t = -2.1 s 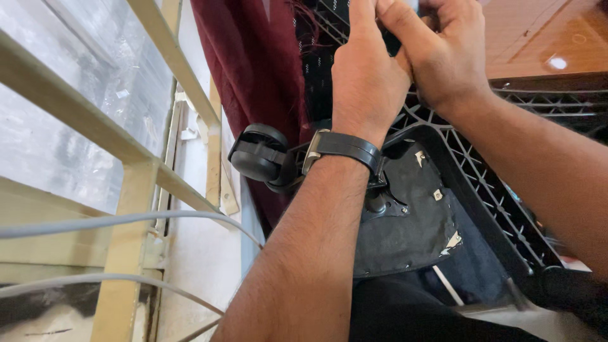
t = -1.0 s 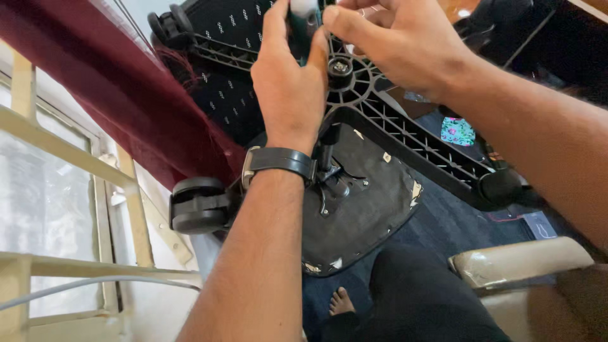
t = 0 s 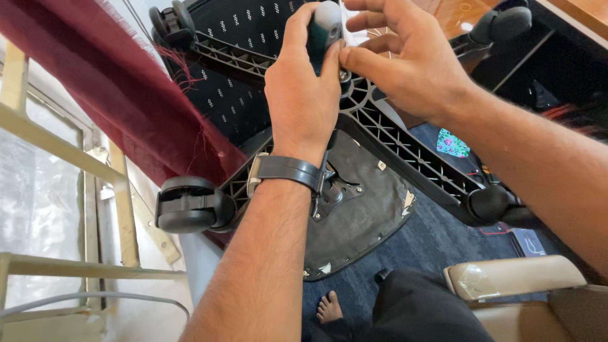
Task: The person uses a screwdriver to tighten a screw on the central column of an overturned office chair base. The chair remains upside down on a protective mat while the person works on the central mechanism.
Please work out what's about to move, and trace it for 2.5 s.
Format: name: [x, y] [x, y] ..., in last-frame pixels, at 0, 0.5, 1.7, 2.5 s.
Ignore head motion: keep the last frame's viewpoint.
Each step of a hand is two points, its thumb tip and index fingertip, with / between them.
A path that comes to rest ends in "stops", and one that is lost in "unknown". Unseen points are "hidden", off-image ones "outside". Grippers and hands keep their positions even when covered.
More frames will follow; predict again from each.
teal screwdriver with grey cap: [323, 36] [336, 38] [330, 56] [336, 29]
left hand: [338, 40]/[314, 3] [348, 51]/[329, 4] [352, 52]/[329, 37] [351, 36]/[334, 4]
right hand: [347, 59]/[350, 3] [351, 43]/outside [337, 41]/[336, 41] [340, 31]/[333, 17]

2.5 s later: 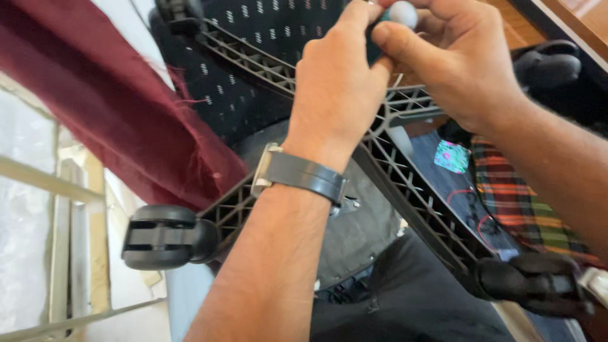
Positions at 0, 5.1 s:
teal screwdriver with grey cap: [382, 33] [352, 57]
left hand: [398, 46]/outside [383, 53]/[362, 46]

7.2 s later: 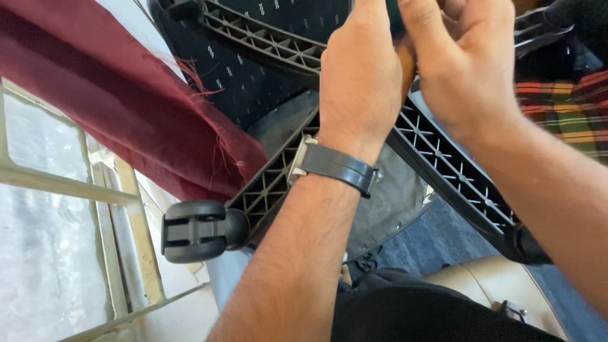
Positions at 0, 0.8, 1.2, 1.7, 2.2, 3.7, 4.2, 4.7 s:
teal screwdriver with grey cap: [394, 17] outside [404, 5] [399, 24] [389, 39] [387, 25] [391, 22] [386, 22]
left hand: [416, 31]/outside [415, 28]/outside [398, 30]/outside [405, 49]/[378, 17] [402, 56]/[369, 33] [390, 52]/[367, 22] [389, 52]/[366, 21] [374, 45]/[360, 11]
right hand: [414, 1]/[408, 11] [399, 8]/outside [391, 18]/outside [388, 37]/outside [373, 57]/[387, 1] [379, 50]/outside [379, 48]/outside [377, 48]/outside

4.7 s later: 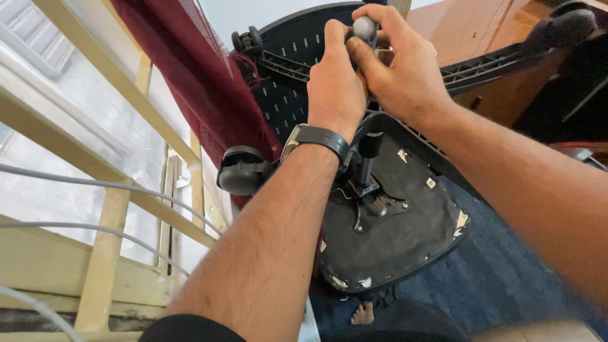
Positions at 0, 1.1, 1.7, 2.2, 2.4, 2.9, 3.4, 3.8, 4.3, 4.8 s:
teal screwdriver with grey cap: [363, 35] [363, 35] [363, 55] [362, 55] [361, 55] [360, 56] [352, 57] [350, 50] [351, 47] [347, 52]
left hand: [361, 56]/[348, 34] [371, 55]/[358, 33] [378, 62]/[352, 43] unknown
right hand: [354, 47]/[361, 15] [360, 46]/[377, 21] [348, 43]/[386, 34] unknown

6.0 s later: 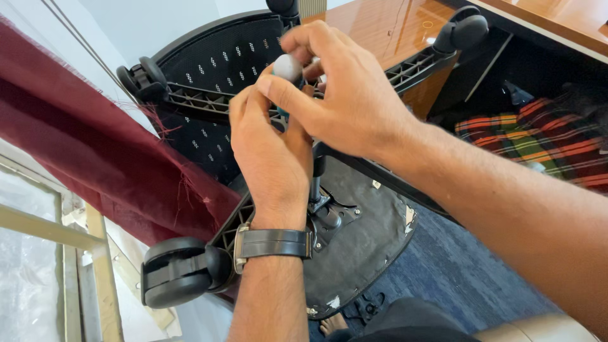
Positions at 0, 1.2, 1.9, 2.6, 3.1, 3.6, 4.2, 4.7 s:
teal screwdriver with grey cap: [286, 80] [289, 79] [289, 81] [293, 81] [285, 76] [287, 77] [283, 71] [287, 68]
left hand: [302, 103]/[275, 71] [304, 90]/[281, 59] [313, 95]/[257, 57] [314, 94]/[285, 72] [301, 86]/[271, 60] [310, 87]/[272, 63] [297, 82]/[257, 49] [310, 86]/[264, 51]
right hand: [270, 83]/[286, 38] [273, 92]/[283, 41] [276, 85]/[292, 52] [276, 77]/[299, 53] [275, 77]/[278, 51] [265, 79]/[276, 47] [272, 84]/[276, 45] [275, 79]/[273, 43]

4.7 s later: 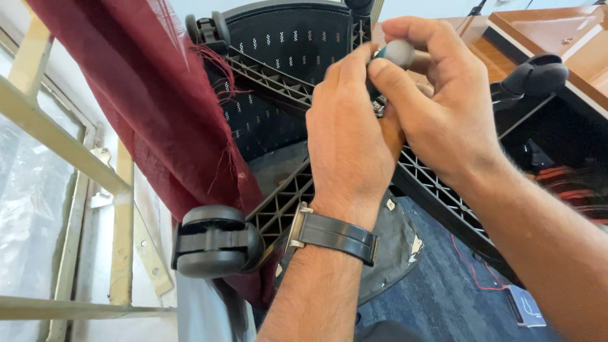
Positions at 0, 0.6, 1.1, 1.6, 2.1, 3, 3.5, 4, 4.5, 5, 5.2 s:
teal screwdriver with grey cap: [389, 61] [378, 55] [386, 53] [373, 52] [382, 64] [374, 61] [369, 66] [366, 79] [374, 79] [370, 72] [365, 79]
left hand: [401, 89]/[372, 35] [401, 84]/[359, 46] [396, 78]/[370, 38] [374, 74]/[361, 24] [399, 86]/[370, 41] [401, 89]/[355, 35] [394, 83]/[357, 25] [392, 74]/[368, 35] [400, 77]/[375, 49] [404, 83]/[355, 40] [398, 77]/[367, 46]
right hand: [377, 68]/[386, 29] [370, 62]/[387, 36] [371, 58]/[391, 14] [365, 63]/[374, 14] [386, 55]/[410, 13] [362, 65]/[381, 38] [365, 71]/[379, 47] [371, 61]/[371, 42] [377, 54]/[398, 43] [394, 53]/[394, 30] [378, 51]/[382, 41]

